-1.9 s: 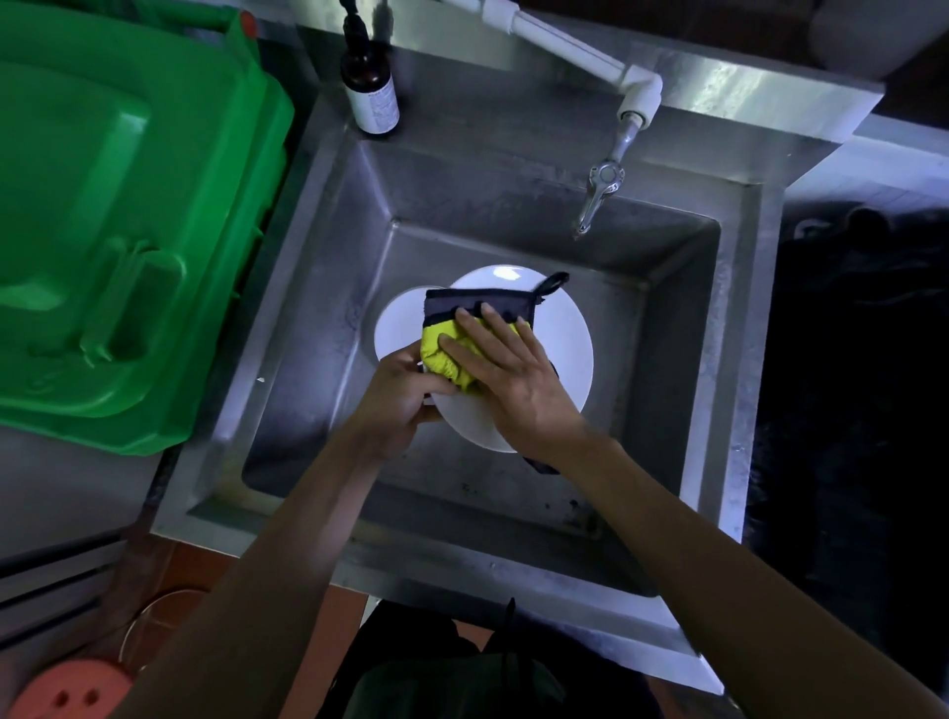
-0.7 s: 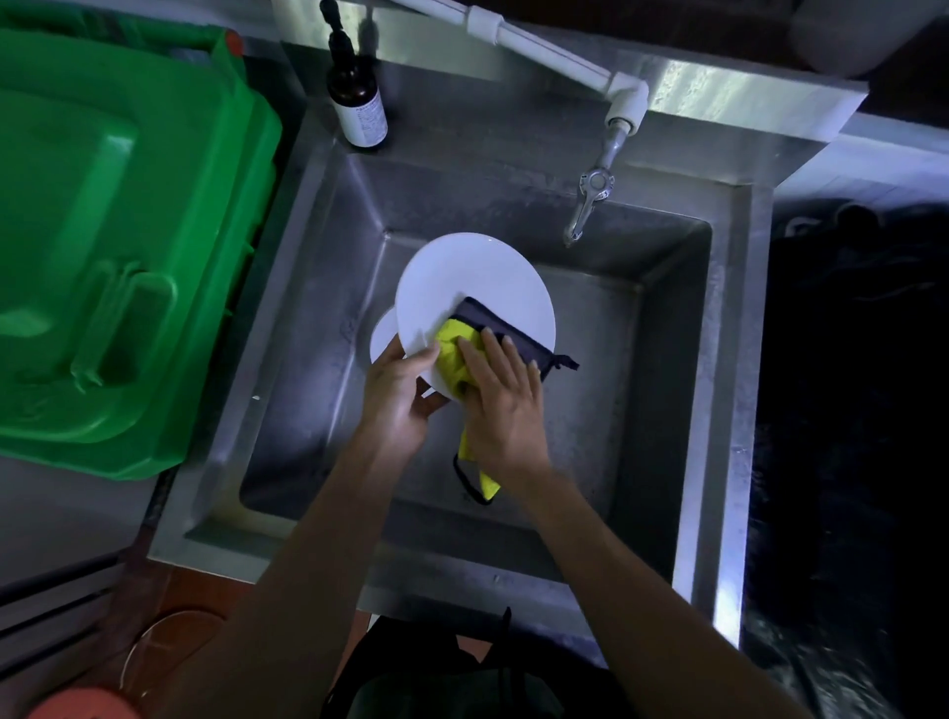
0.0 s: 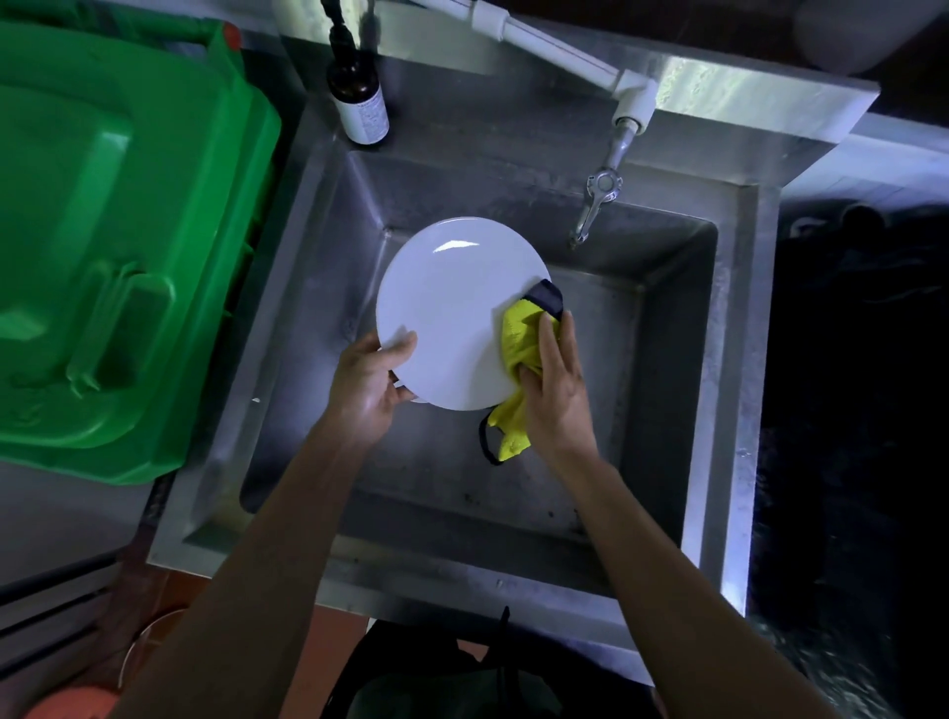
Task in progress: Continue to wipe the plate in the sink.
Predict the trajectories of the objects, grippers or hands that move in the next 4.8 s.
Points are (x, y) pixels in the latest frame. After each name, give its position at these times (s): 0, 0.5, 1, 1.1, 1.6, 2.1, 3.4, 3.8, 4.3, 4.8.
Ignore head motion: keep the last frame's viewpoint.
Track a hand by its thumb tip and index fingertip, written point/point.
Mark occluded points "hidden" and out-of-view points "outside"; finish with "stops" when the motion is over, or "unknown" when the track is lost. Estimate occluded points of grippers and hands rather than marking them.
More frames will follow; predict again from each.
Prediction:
white plate: (464, 313) (476, 345) (469, 375) (466, 377) (490, 352) (493, 336) (463, 313) (462, 324) (463, 325) (482, 361)
yellow cloth with dark trim: (525, 348) (546, 341) (527, 339) (519, 339) (535, 320) (537, 334) (469, 343) (483, 357) (528, 355) (537, 333)
left hand: (415, 338)/(419, 324) (431, 349)/(439, 334) (452, 353)/(471, 341) (454, 351)/(474, 346) (451, 339)/(467, 324) (445, 322)/(462, 338) (439, 329)/(448, 310) (434, 343)/(442, 326) (434, 350)/(437, 327) (441, 387)/(452, 358)
right hand: (529, 370)/(546, 315) (548, 345)/(567, 291) (540, 348)/(531, 297) (533, 348)/(520, 300) (563, 352)/(550, 303) (565, 352)/(554, 302) (480, 366)/(471, 320) (491, 391)/(489, 343) (538, 352)/(537, 314) (543, 318)/(536, 287)

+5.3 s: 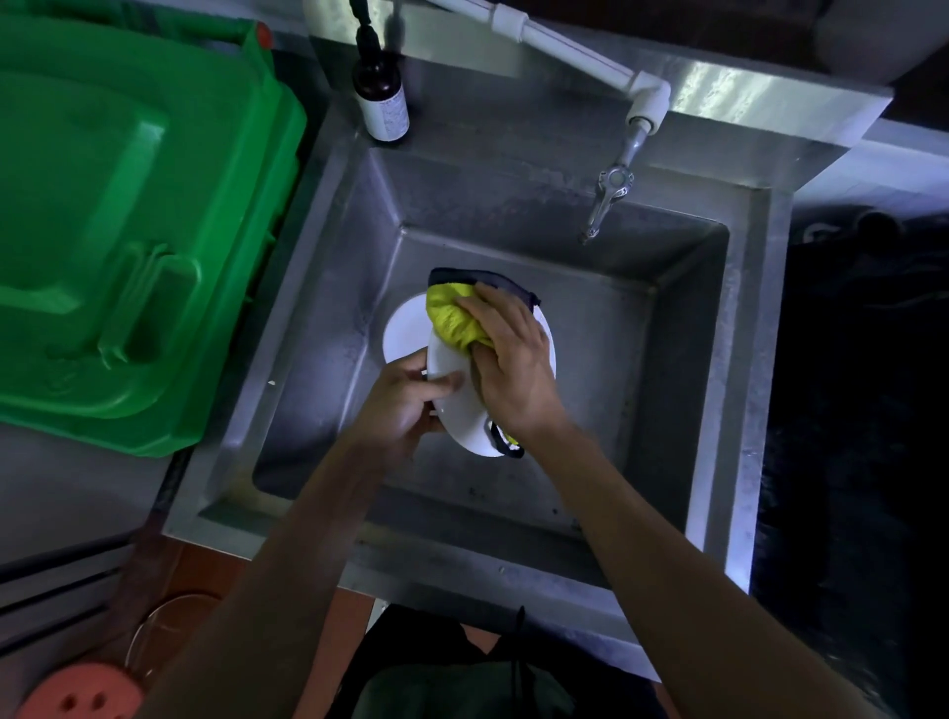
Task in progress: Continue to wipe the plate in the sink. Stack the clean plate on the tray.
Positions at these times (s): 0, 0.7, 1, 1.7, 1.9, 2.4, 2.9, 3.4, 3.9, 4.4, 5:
white plate: (486, 371) (487, 351) (484, 347) (458, 333) (455, 329) (455, 332) (479, 374) (540, 373) (803, 331) outside outside
yellow cloth with dark trim: (467, 313) (511, 310) (513, 319) (464, 362) (475, 371) (526, 350) (512, 335) (576, 363) (934, 457) outside outside
left hand: (464, 376)/(474, 359) (461, 372)/(471, 346) (459, 368)/(467, 340) (429, 348)/(439, 331) (427, 344)/(433, 328) (405, 348)/(424, 328) (443, 376)/(460, 359) (519, 367)/(534, 363) (742, 368)/(783, 359) outside outside
right hand: (482, 350)/(466, 301) (523, 321)/(523, 277) (525, 333)/(525, 295) (473, 400)/(467, 352) (487, 414)/(481, 364) (539, 366)/(532, 310) (525, 342)/(522, 288) (610, 388)/(593, 318) outside outside outside

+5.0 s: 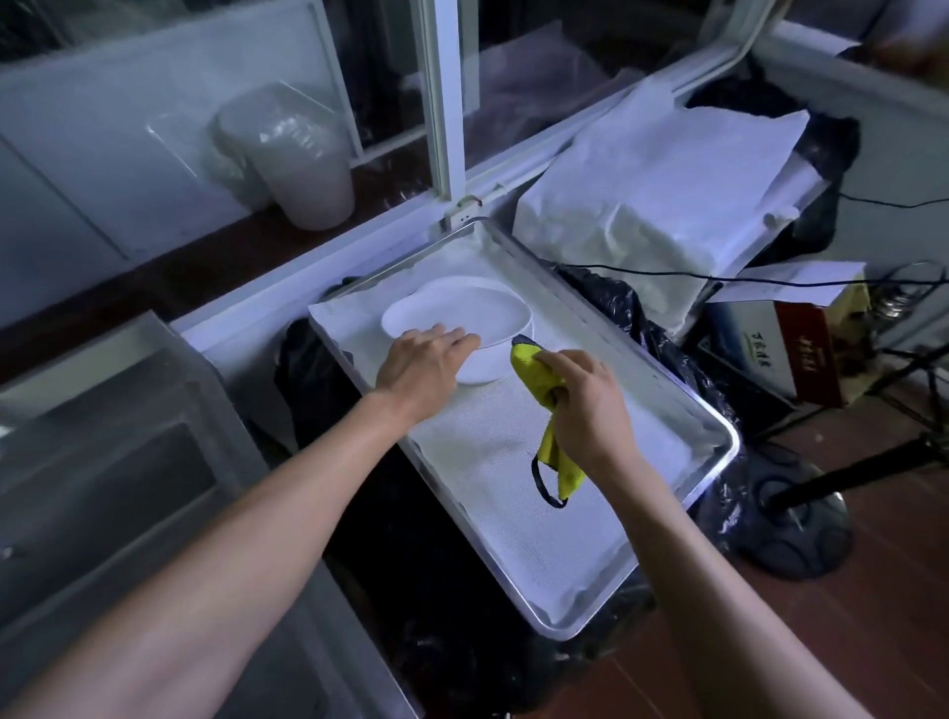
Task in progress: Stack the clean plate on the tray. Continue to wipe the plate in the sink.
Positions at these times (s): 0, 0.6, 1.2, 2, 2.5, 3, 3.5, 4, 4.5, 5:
white plate: outside outside outside outside outside outside (77, 715) (83, 713) (70, 718) (70, 713)
yellow cloth with dark trim: (544, 397) (549, 408) (507, 426) (119, 583) (9, 711) (42, 713) (60, 700) (96, 683) (100, 694) outside
left hand: (434, 360)/(463, 346) (460, 381)/(488, 344) (431, 420)/(441, 392) (62, 669)/(81, 627) outside outside outside outside outside outside
right hand: (576, 402)/(541, 355) (580, 417)/(546, 375) (538, 433)/(502, 390) (157, 576)/(104, 552) (43, 688)/outside (60, 690)/(16, 700) (73, 681)/(46, 684) (119, 660)/(79, 668) (126, 672)/(85, 677) (62, 709)/(6, 709)

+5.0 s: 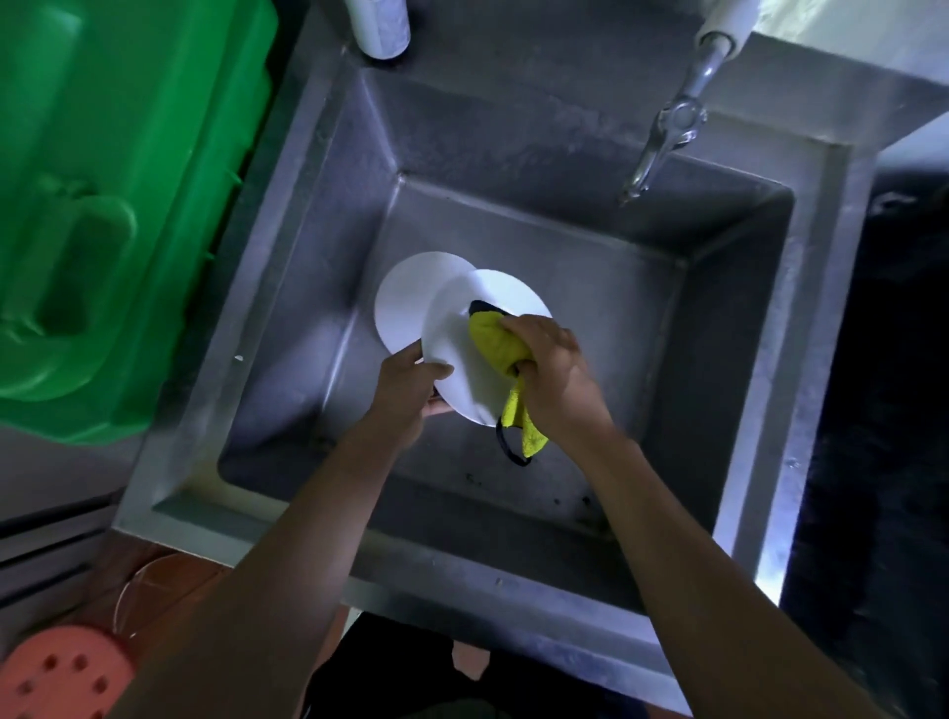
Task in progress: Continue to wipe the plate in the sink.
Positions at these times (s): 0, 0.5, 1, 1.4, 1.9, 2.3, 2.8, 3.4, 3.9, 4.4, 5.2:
white plate: (488, 347) (535, 341) (546, 356) (532, 337) (518, 292) (510, 287) (504, 292) (500, 299) (491, 289) (486, 292) (495, 357)
yellow cloth with dark trim: (504, 356) (510, 329) (482, 291) (532, 256) (544, 317) (498, 348) (482, 293) (520, 241) (504, 336) (498, 363) (560, 323)
left hand: (450, 372)/(452, 342) (475, 374)/(488, 335) (470, 379)/(490, 343) (469, 377)/(481, 329) (465, 344)/(466, 300) (448, 307)/(459, 298) (435, 303)/(450, 287) (451, 342)/(454, 295) (444, 315)/(445, 292) (427, 314)/(430, 302) (434, 355)/(448, 346)
right hand: (530, 371)/(498, 320) (528, 362)/(510, 315) (489, 333)/(465, 272) (552, 288)/(545, 226) (547, 357)/(546, 300) (500, 394)/(481, 336) (496, 330)/(462, 275) (544, 267)/(523, 207) (506, 381)/(498, 317) (504, 406)/(491, 347) (576, 331)/(591, 266)

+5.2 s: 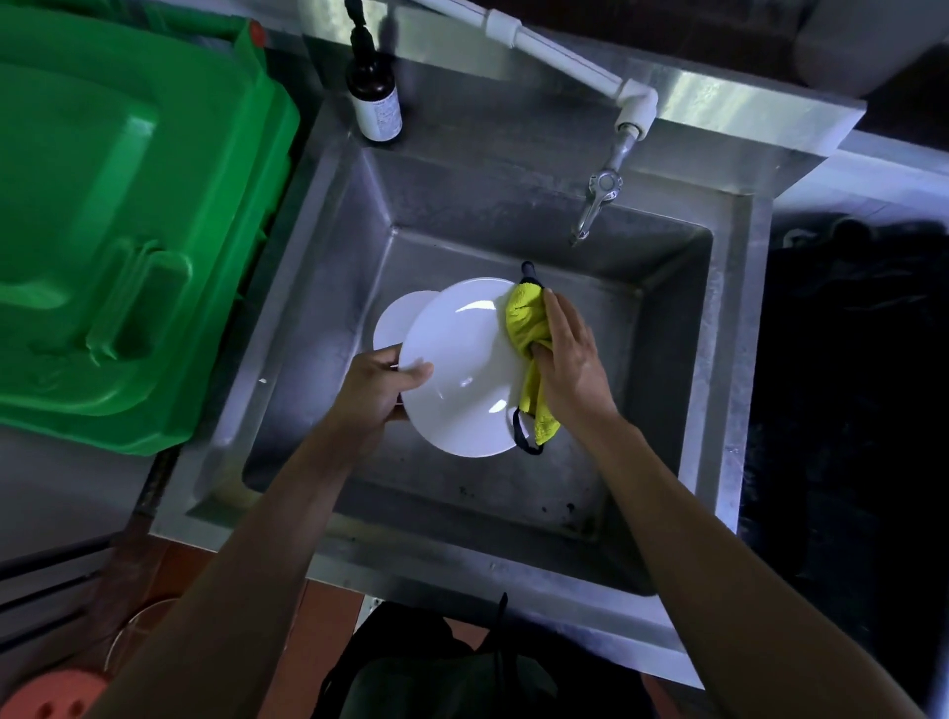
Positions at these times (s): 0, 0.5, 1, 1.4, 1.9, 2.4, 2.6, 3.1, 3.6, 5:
white plate: (479, 366) (469, 384) (478, 349) (488, 332) (486, 324) (455, 304) (464, 307) (461, 303) (466, 312) (476, 370)
yellow cloth with dark trim: (529, 338) (498, 333) (507, 328) (542, 322) (530, 340) (518, 360) (500, 344) (474, 344) (523, 345) (471, 318)
left hand: (430, 365)/(441, 358) (439, 367)/(455, 350) (448, 331)/(480, 314) (410, 353)/(424, 359) (462, 327)/(468, 328) (447, 317)/(441, 306) (448, 317)/(452, 306) (436, 310)/(447, 305) (439, 330)/(441, 315) (461, 383)/(469, 361)
right hand: (542, 343)/(550, 292) (517, 342)/(500, 292) (533, 343)/(519, 303) (565, 350)/(558, 299) (560, 352)/(547, 306) (544, 373)/(525, 316) (522, 359)/(505, 306) (489, 379)/(472, 325) (536, 355)/(529, 310) (496, 342)/(472, 294)

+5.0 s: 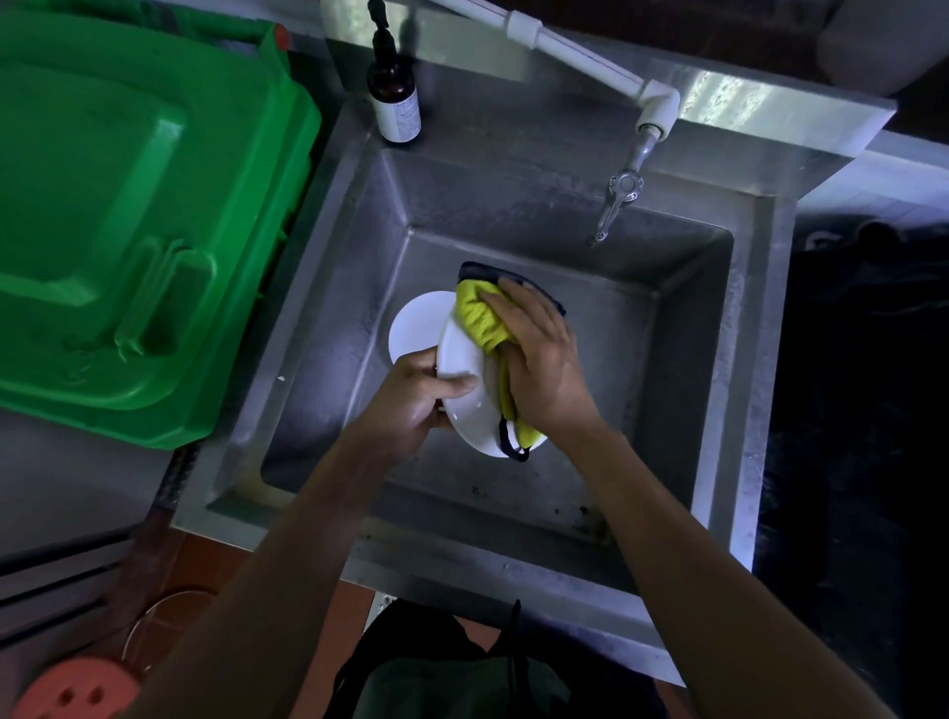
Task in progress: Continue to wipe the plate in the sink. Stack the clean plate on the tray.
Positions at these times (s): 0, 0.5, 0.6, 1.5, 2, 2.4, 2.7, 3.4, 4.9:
white plate: (494, 371) (485, 345) (481, 348) (470, 312) (482, 316) (486, 340) (487, 354) (470, 347) outside
yellow cloth with dark trim: (489, 319) (511, 325) (503, 327) (489, 365) (554, 346) (559, 328) (535, 313) (478, 341) outside
left hand: (479, 383)/(487, 361) (464, 373)/(470, 354) (460, 370)/(467, 351) (443, 323)/(457, 318) (443, 338)/(455, 319) (441, 361)/(461, 340) (457, 377)/(471, 358) (458, 366)/(466, 351) outside
right hand: (514, 342)/(490, 294) (524, 345)/(517, 295) (516, 349)/(507, 298) (504, 421)/(483, 354) (579, 378)/(560, 317) (581, 337)/(563, 281) (561, 331)/(539, 271) (510, 361)/(478, 313) outside

